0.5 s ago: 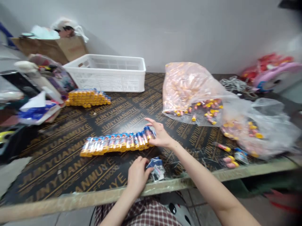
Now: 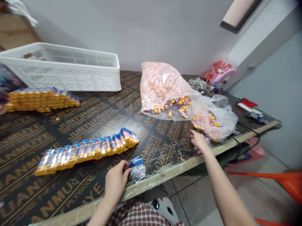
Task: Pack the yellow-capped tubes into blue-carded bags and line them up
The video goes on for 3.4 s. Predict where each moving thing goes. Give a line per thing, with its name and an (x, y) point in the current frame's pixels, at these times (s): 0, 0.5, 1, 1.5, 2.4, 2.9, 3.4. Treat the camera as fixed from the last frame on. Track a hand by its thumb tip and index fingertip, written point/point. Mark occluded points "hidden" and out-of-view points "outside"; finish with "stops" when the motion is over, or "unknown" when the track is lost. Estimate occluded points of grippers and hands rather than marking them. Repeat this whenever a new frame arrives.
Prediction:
yellow-capped pink tube: (172, 144) (151, 150) (138, 169) (131, 165) (120, 181) (127, 184) (119, 186)
blue-carded clear bag: hidden (129, 166) (128, 165) (116, 162) (123, 167) (130, 170) (127, 170)
left hand: (129, 168)/(129, 169) (126, 167)/(129, 168) (125, 165)/(128, 164) (117, 160)/(116, 161) (126, 165)/(125, 160) (136, 172)/(136, 168) (133, 172)/(131, 168)
right hand: (190, 136)/(188, 130) (154, 150)/(153, 144) (142, 167)/(139, 166) (143, 168)/(138, 162) (139, 177)/(132, 164) (141, 188)/(131, 162) (137, 186)/(131, 159)

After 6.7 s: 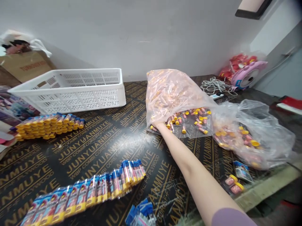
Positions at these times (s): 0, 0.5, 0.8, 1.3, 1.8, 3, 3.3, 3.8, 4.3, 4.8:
yellow-capped pink tube: hidden (152, 145) (152, 145) (164, 163) (152, 222) outside outside outside (37, 216) hidden
blue-carded clear bag: hidden hidden hidden (135, 218) (115, 224) outside outside outside (39, 204) hidden
yellow-capped pink tube: hidden hidden hidden hidden (180, 204) (180, 204) (180, 204) (180, 204) (179, 188) (179, 178)

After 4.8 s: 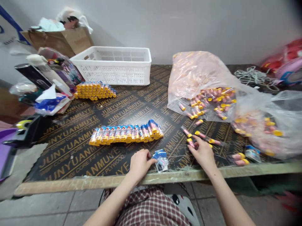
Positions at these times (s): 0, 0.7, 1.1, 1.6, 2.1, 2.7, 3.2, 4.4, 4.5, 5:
yellow-capped pink tube: (191, 144) (174, 154) (166, 155) (155, 159) (160, 170) (160, 170) (141, 132) hidden hidden hidden
blue-carded clear bag: (156, 158) (152, 153) (149, 149) (144, 150) (157, 160) (157, 160) (140, 126) hidden hidden hidden
yellow-capped pink tube: (186, 132) (186, 132) (186, 132) (186, 132) (186, 132) (186, 132) (186, 132) (174, 153) (173, 154) (168, 159)
blue-carded clear bag: hidden hidden hidden hidden hidden hidden hidden (156, 154) (153, 152) (150, 151)
left hand: (155, 159)/(151, 160) (152, 154)/(146, 150) (145, 146)/(144, 150) (147, 147)/(146, 146) (163, 164)/(163, 163) (165, 164)/(163, 163) (145, 127)/(140, 119) (155, 153)/(150, 152) (155, 153)/(149, 150) (147, 145)/(146, 149)
right hand: (189, 144)/(191, 136) (175, 159)/(176, 153) (172, 165)/(171, 158) (166, 169)/(160, 163) (166, 179)/(159, 153) (164, 180)/(161, 152) (178, 154)/(183, 137) (179, 161)/(178, 155) (179, 163)/(177, 156) (175, 170)/(171, 161)

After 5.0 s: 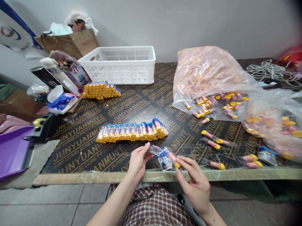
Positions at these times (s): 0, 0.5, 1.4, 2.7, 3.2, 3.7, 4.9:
yellow-capped pink tube: (173, 158) (163, 161) (169, 169) hidden hidden hidden hidden
blue-carded clear bag: (155, 149) (155, 148) (166, 158) hidden hidden hidden hidden
yellow-capped pink tube: (217, 165) (217, 165) (217, 165) hidden hidden (184, 151) (166, 161)
left hand: (151, 144)/(151, 148) (161, 151)/(157, 147) (172, 163)/(172, 164) (167, 156)/(164, 150) unknown
right hand: (179, 170)/(176, 160) (174, 170)/(167, 162) (175, 180)/(171, 153) unknown

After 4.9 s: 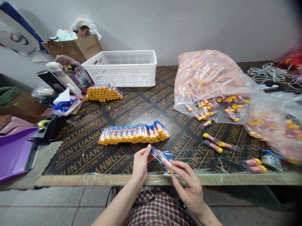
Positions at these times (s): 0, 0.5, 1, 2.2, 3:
yellow-capped pink tube: (166, 163) (165, 167) (165, 171) (130, 129) hidden
blue-carded clear bag: (157, 154) (159, 156) (162, 159) (131, 124) hidden
yellow-capped pink tube: (215, 148) (215, 148) (215, 148) hidden (198, 160)

